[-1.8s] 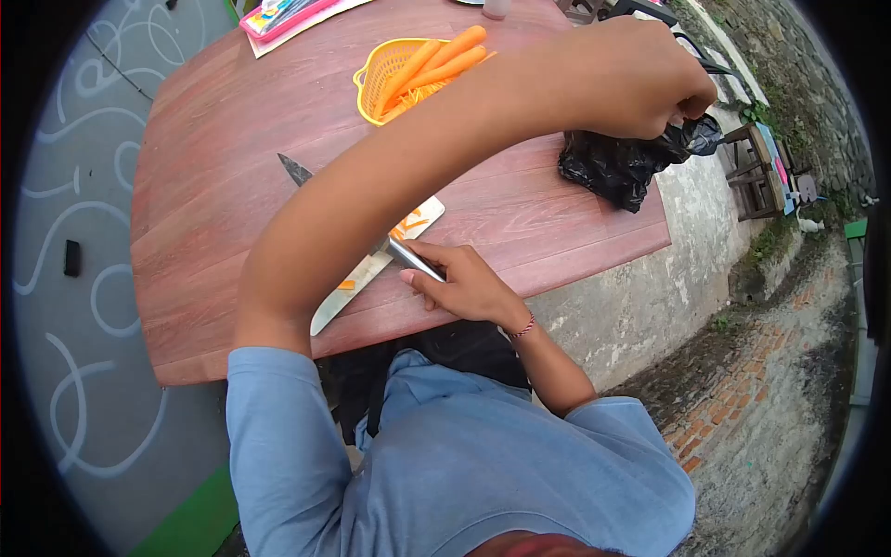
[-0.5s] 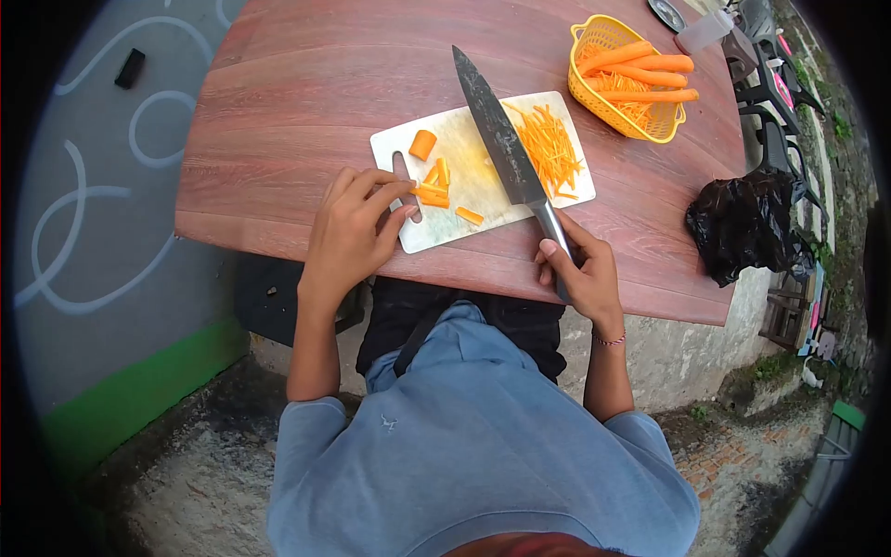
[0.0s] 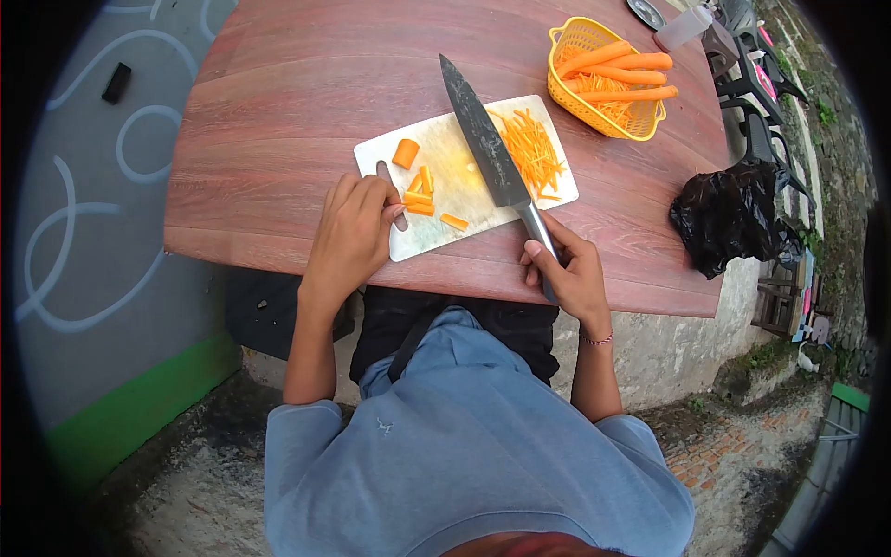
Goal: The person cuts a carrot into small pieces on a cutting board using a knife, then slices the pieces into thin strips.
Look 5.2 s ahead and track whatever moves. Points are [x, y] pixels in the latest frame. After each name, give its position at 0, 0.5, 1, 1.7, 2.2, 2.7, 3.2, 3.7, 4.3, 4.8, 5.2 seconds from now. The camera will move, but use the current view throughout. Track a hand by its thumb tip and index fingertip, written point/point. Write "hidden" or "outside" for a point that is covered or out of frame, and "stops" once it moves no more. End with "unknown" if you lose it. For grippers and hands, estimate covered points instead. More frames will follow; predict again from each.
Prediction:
large kitchen knife: [504, 178] [497, 179] [492, 178] [504, 184] [487, 170] [486, 174] [484, 176] [481, 179] [472, 152] [481, 162] [479, 169]
carrot slice: [416, 199] [470, 183] [470, 177] stops
left hand: [394, 209]/[390, 205] [462, 183]/[473, 174] [461, 190]/[463, 181] [461, 183]/[465, 173] [465, 189]/[463, 174] [467, 197]/[467, 179] stops
right hand: [525, 245]/[525, 208] [528, 242]/[521, 209] [519, 249]/[521, 214] [529, 260]/[525, 218] [514, 245]/[513, 209] [515, 248]/[516, 217] [508, 258]/[514, 220] [503, 269]/[513, 223] [484, 224]/[498, 176] [504, 236]/[511, 195] [506, 245]/[513, 201]

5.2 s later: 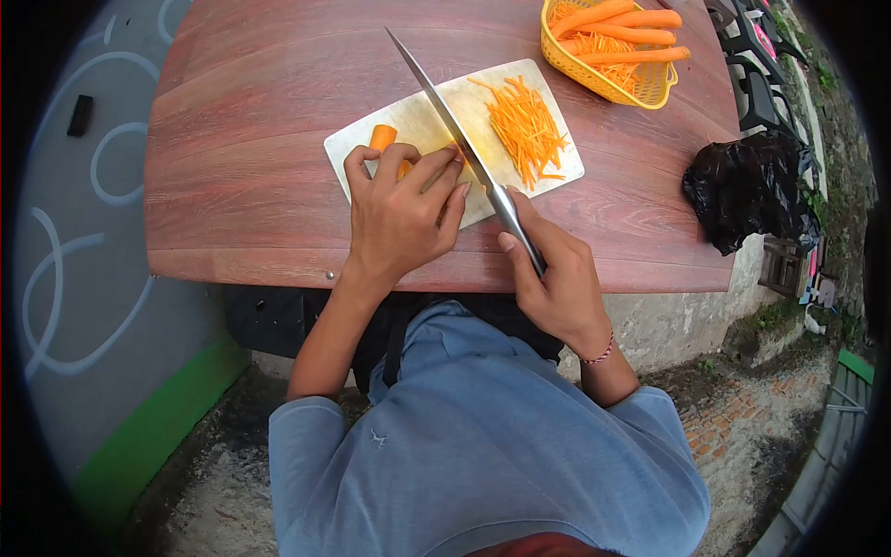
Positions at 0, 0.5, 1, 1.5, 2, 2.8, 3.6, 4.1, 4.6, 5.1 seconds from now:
large kitchen knife: [468, 153] [466, 156] [461, 147] [471, 153] [479, 173] [475, 152] [459, 139] [487, 138] [470, 158] [471, 162]
right hand: [505, 240]/[510, 188] [503, 244]/[508, 188] [492, 228]/[499, 170] [511, 234]/[511, 187] [511, 258]/[517, 205] [509, 225]/[509, 180] [485, 206]/[488, 161] [516, 211]/[518, 166] [504, 231]/[507, 184] [507, 232]/[506, 195]

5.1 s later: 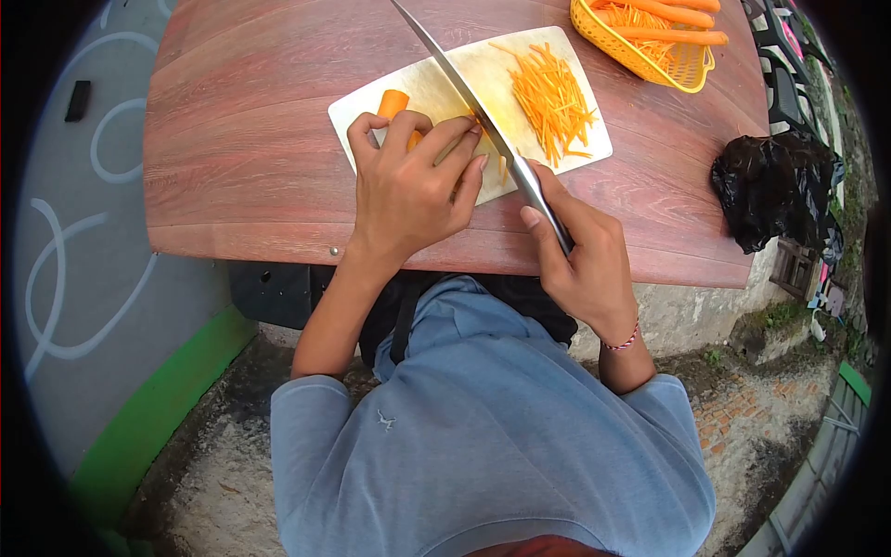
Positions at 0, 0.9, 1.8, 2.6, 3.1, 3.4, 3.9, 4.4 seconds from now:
large kitchen knife: [491, 134] [496, 125] [539, 153] [547, 130] [533, 125] [527, 127] [509, 128] [507, 128]
carrot slice: hidden [462, 191] [462, 191] [462, 191] [462, 191] [461, 188] [489, 137] [493, 131]
left hand: [475, 160]/[471, 136] [457, 152]/[468, 138] [763, 486]/[792, 456] [631, 549]/[647, 506] [453, 240]/[446, 231] [460, 231]/[447, 198] [498, 191]/[475, 148] [496, 183]/[484, 144]
right hand: [528, 213]/[529, 172] [533, 206]/[534, 156] [575, 244]/[572, 191] [579, 220]/[581, 173] [571, 208]/[568, 162] [571, 215]/[569, 170] [556, 217]/[554, 172] [550, 219]/[550, 178]

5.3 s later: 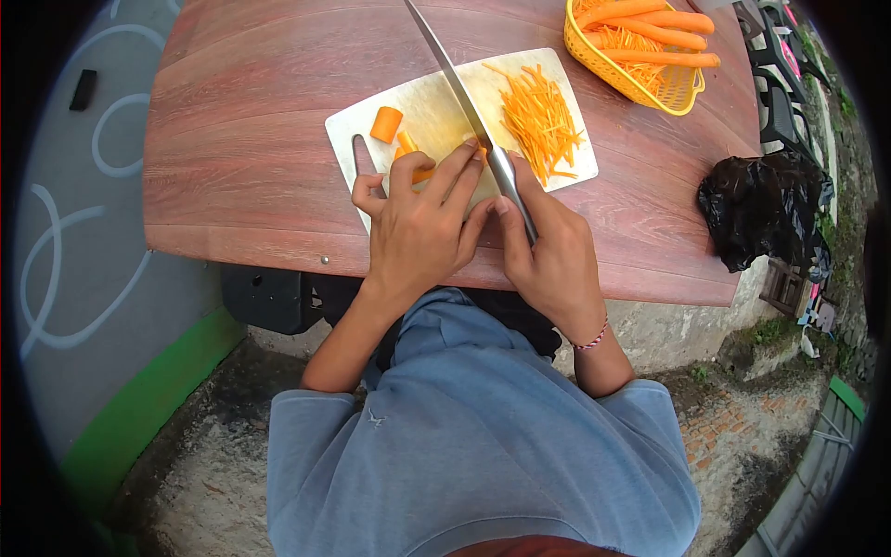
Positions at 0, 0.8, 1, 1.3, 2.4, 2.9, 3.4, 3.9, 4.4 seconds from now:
large kitchen knife: [476, 125] [491, 150] [490, 160] [481, 144] [492, 162] [470, 124] [497, 154] [491, 167] [492, 133]
right hand: [501, 206]/[513, 154] [522, 241]/[529, 195] [515, 255]/[529, 201] [504, 238]/[521, 185] [517, 260]/[529, 205] [486, 210]/[506, 157] [521, 240]/[534, 192] [511, 266]/[528, 212] [509, 211]/[524, 163]

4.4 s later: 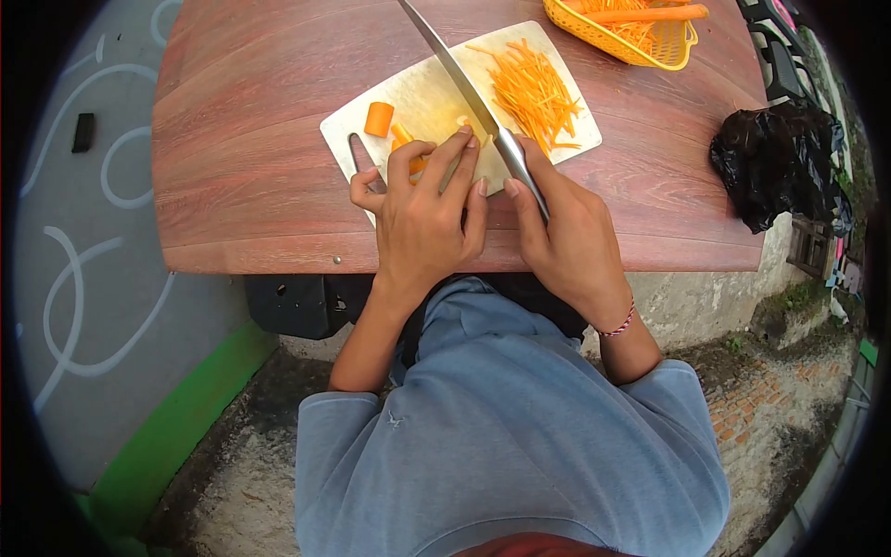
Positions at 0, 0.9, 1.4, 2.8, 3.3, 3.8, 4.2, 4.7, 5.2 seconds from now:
large kitchen knife: [482, 111] [501, 128] [484, 141] [460, 132] [502, 111] [497, 125] [496, 122] [477, 123] [471, 133]
carrot slice: [418, 164] [418, 164] [418, 164] hidden [424, 163] [428, 160] [463, 138] stops
left hand: [475, 188]/[470, 149] [476, 187]/[469, 146] [475, 185]/[468, 147] [463, 191]/[461, 166] [401, 185]/[403, 161] [411, 180]/[422, 162] [444, 148]/[458, 127] [457, 155]/[459, 136] [454, 153]/[456, 140]
right hand: [510, 188]/[520, 137] [528, 213]/[539, 162] [516, 232]/[524, 178] [504, 217]/[508, 162] [533, 191]/[539, 142] [533, 205]/[539, 154] [535, 207]/[541, 154] [522, 210]/[523, 167] [509, 223]/[514, 170]

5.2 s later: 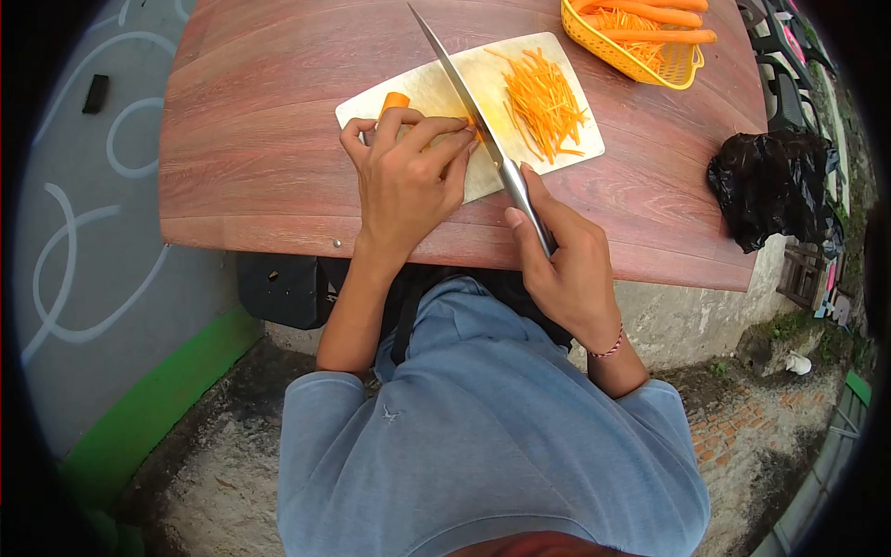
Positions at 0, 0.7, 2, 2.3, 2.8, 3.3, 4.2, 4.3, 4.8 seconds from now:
large kitchen knife: [483, 130] [475, 109] [464, 104] [483, 123] [480, 128] [477, 136] [487, 125] [484, 127] [480, 132]
right hand: [512, 218]/[520, 168] [501, 180]/[511, 134] [485, 176]/[500, 129] [510, 199]/[518, 154] [507, 208]/[516, 161] [493, 224]/[512, 170] [517, 202]/[522, 156] [512, 205]/[518, 159] [506, 211]/[514, 166]

